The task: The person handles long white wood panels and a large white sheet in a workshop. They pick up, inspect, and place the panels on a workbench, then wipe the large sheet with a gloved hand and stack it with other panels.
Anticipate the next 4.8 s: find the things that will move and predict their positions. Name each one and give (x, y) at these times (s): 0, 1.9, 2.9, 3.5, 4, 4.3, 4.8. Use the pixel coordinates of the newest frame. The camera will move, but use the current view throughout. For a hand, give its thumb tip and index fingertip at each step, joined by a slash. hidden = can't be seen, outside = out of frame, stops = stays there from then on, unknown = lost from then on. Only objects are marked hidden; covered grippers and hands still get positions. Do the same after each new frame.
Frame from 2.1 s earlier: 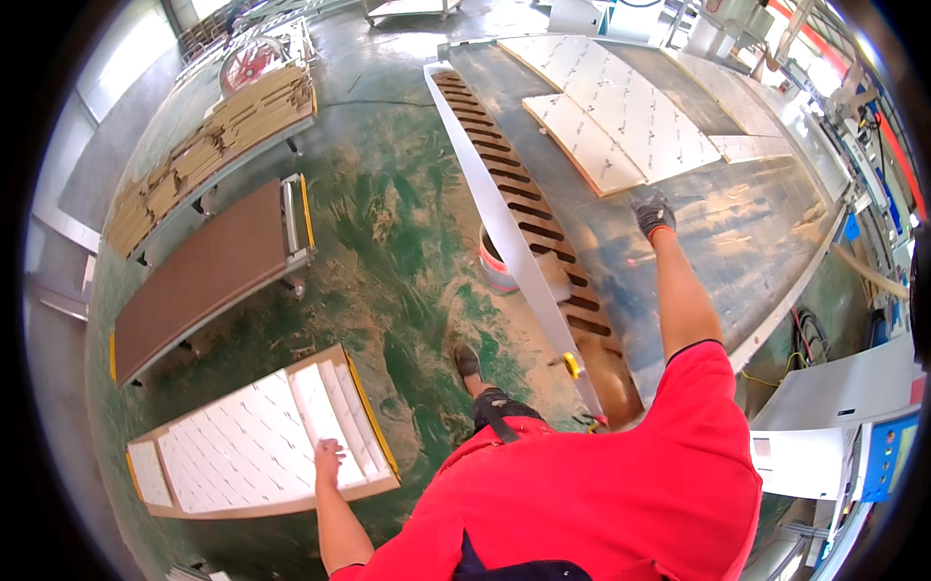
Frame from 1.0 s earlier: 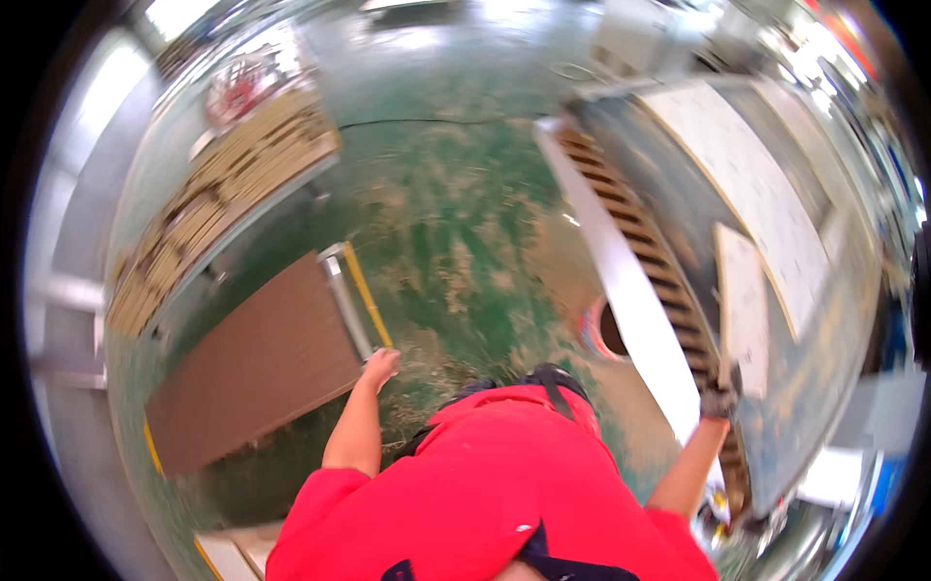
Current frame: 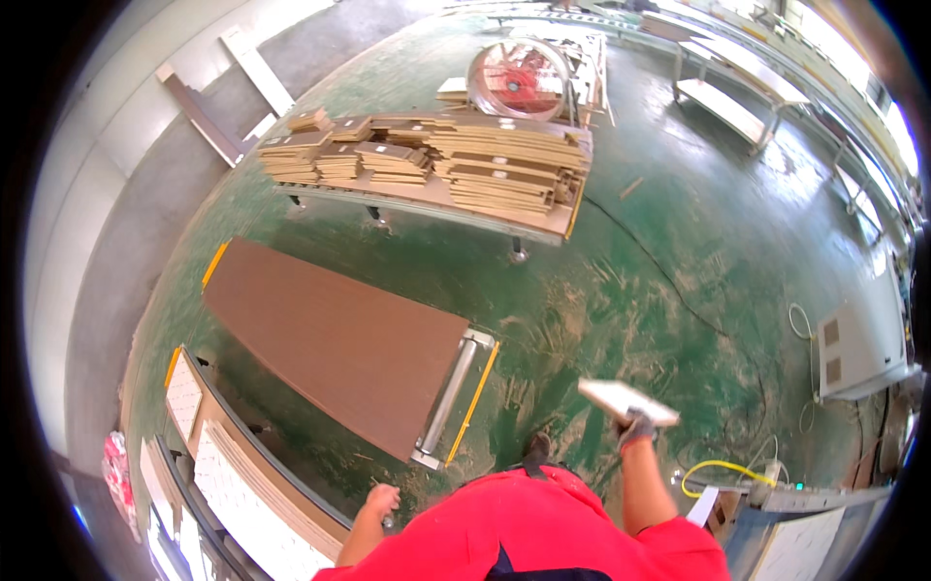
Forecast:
large white sheet with printed film: (799, 549) (799, 549) outside outside outside outside outside
left hand: (398, 490)/(399, 496) (660, 462)/(658, 461) (782, 538)/(794, 517) (767, 544)/(777, 522) (719, 574)/(736, 558) (730, 540)/(738, 526) outside/(739, 577)
right hand: (636, 405)/(632, 405) outside outside outside outside outside outside

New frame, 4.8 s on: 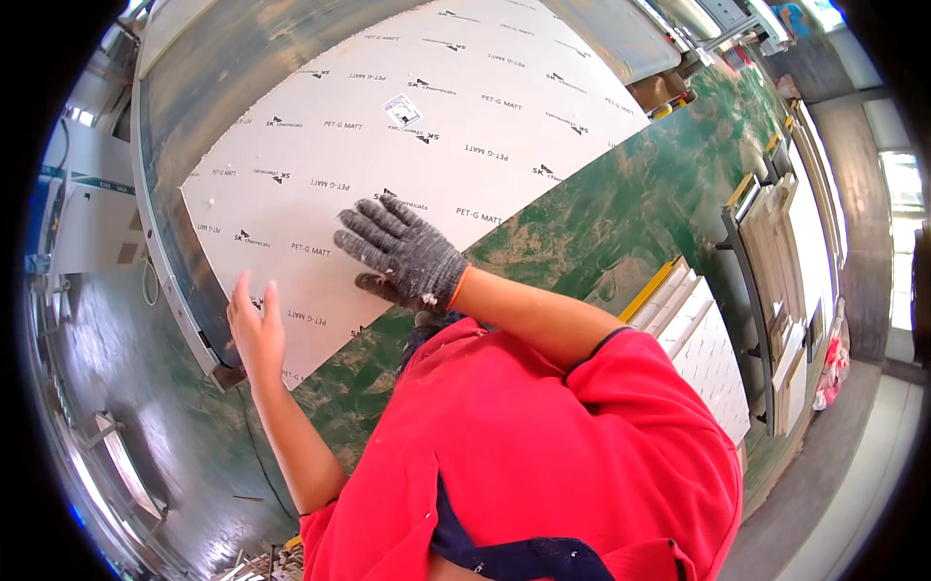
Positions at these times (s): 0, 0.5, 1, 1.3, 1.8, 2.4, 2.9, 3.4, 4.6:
large white sheet with printed film: (400, 160) (398, 164) (407, 147) (416, 149) (424, 141) (420, 137) (414, 142) (422, 137) (364, 144)
left hand: (266, 289)/(246, 278) (275, 285)/(253, 274) (270, 269)/(247, 266) (268, 268)/(244, 271) (300, 260)/(250, 258) (310, 277)/(256, 266) (300, 287)/(248, 274) (299, 278)/(245, 263) (324, 259)/(263, 250)
right hand: (368, 272)/(350, 221) (517, 142)/(532, 104) (434, 197)/(441, 147) (654, 105)/(661, 114) (550, 50)/(579, 37) (450, 6)/outside (413, 28)/(423, 15) (371, 46)/(379, 21) (219, 174)/(227, 127)

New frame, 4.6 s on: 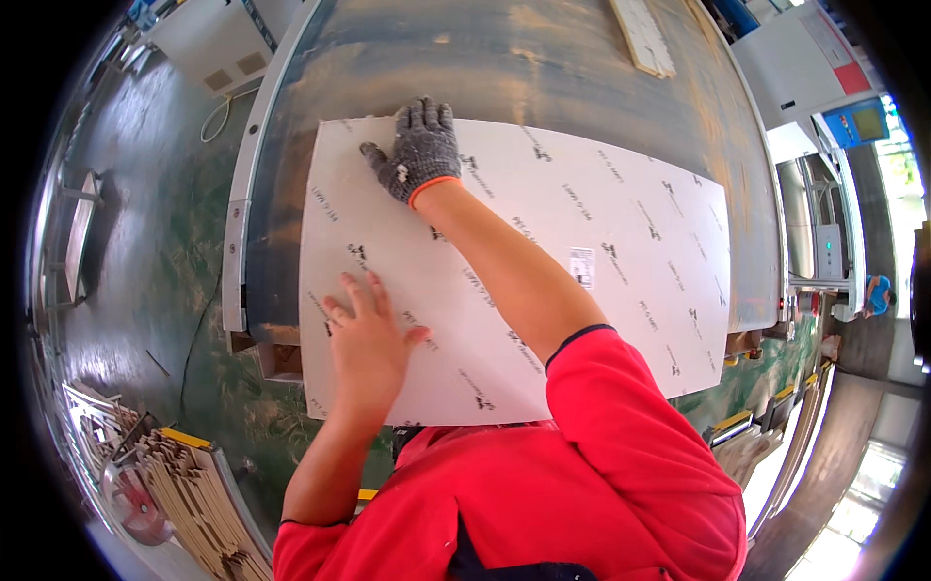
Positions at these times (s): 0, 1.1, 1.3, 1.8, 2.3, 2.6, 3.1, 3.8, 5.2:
large white sheet with printed film: (531, 269) (577, 281) (573, 280) (490, 273) (464, 296) (467, 296) (499, 287) (552, 291) (556, 272)
left hand: (419, 331)/(368, 276) (400, 323)/(367, 266) (412, 362)/(374, 303) (405, 415)/(388, 384) (396, 409)/(355, 396) (404, 403)/(330, 417) (359, 428)/(310, 443) (255, 403)/(213, 402) (483, 258)/(470, 224)
right hand: (372, 147)/(413, 104) (291, 222)/(293, 182) (298, 232)/(295, 196) (317, 295)/(306, 263) (328, 331)/(300, 309) (315, 319)/(296, 295) (369, 356)/(343, 315) (729, 327)/(750, 315) (678, 176)/(679, 163)

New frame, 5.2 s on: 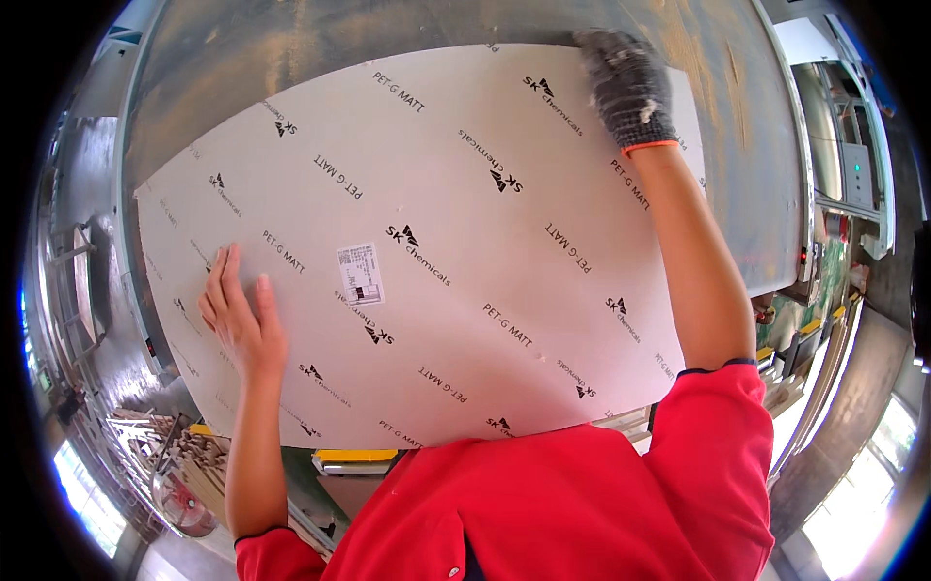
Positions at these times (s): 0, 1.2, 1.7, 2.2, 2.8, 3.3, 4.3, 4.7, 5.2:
large white sheet with printed film: (415, 240) (449, 236) stops
left hand: (260, 280)/(236, 249) (504, 67)/(498, 44) (504, 65)/(497, 47) (510, 65)/(504, 52) (502, 61)/(499, 45) unknown
right hand: (578, 56)/(579, 36) (639, 52)/(629, 46) stops

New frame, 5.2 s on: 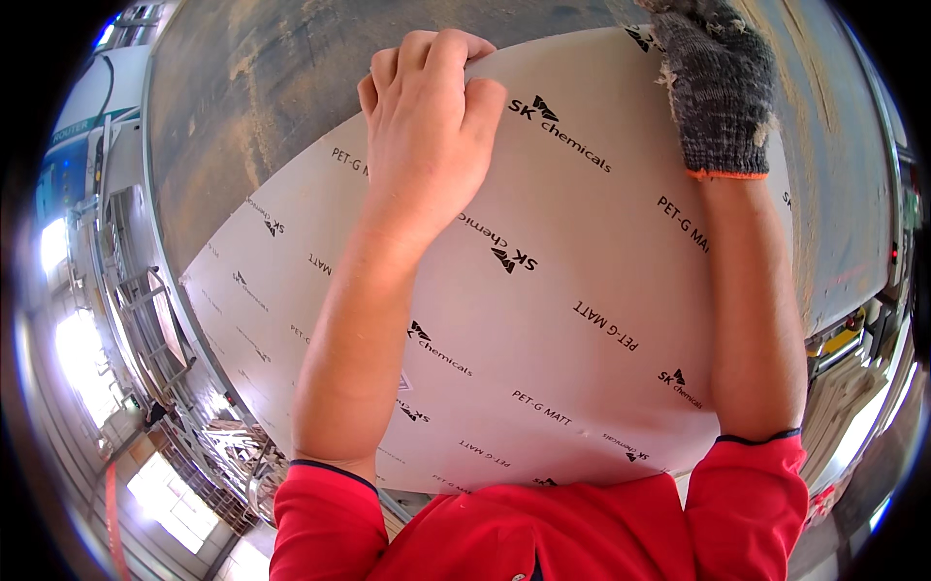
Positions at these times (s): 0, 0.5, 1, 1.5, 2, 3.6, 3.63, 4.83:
left hand: (483, 83)/(483, 60) (488, 87)/(484, 59) (478, 90)/(484, 59) (493, 77)/(484, 61) (520, 68)/(477, 61) (490, 86)/(482, 64) (492, 86)/(481, 64) (506, 31)/(472, 58)
right hand: (667, 13)/(649, 12) (668, 15)/(649, 12) (668, 14)/(651, 13) (669, 17)/(653, 16) (661, 18)/(648, 9) (655, 22)/(635, 4) (655, 22)/(635, 5) (636, 8)/outside

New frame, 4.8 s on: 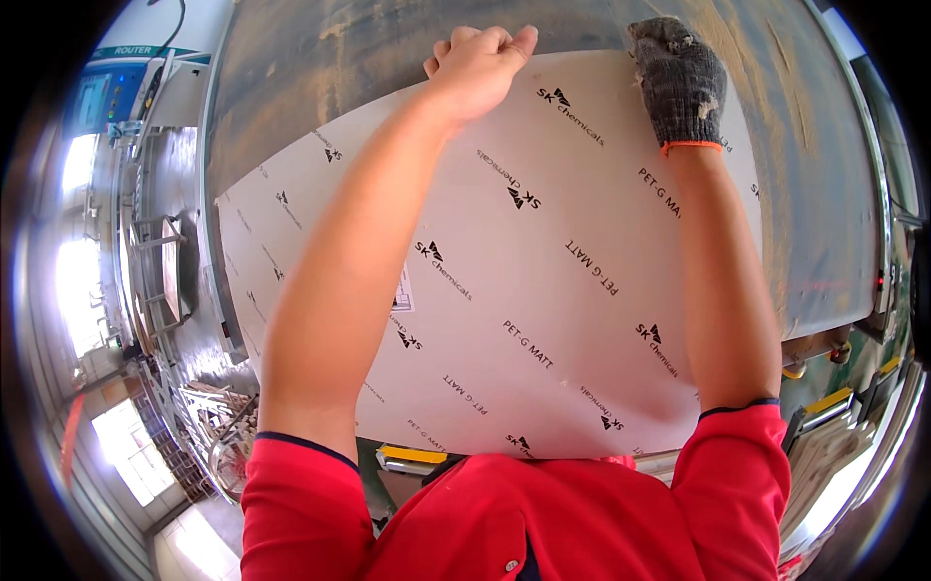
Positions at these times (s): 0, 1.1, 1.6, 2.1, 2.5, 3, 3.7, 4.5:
large white sheet with printed film: (492, 240) (494, 237) (495, 238) (497, 238) (495, 239) (495, 236) (491, 224) (491, 216)
left hand: (544, 46)/(517, 64) (533, 80)/(519, 69) (526, 87)/(516, 61) (538, 102)/(522, 52) (543, 80)/(531, 66) (538, 54)/(524, 65) (534, 73)/(529, 58) (530, 76)/(531, 59)
right hand: (642, 41)/(635, 30) (644, 46)/(631, 35) (641, 41)/(635, 37) (643, 39)/(638, 35) (644, 49)/(633, 37) (649, 48)/(640, 39) (663, 52)/(654, 38) (660, 53)/(652, 45)

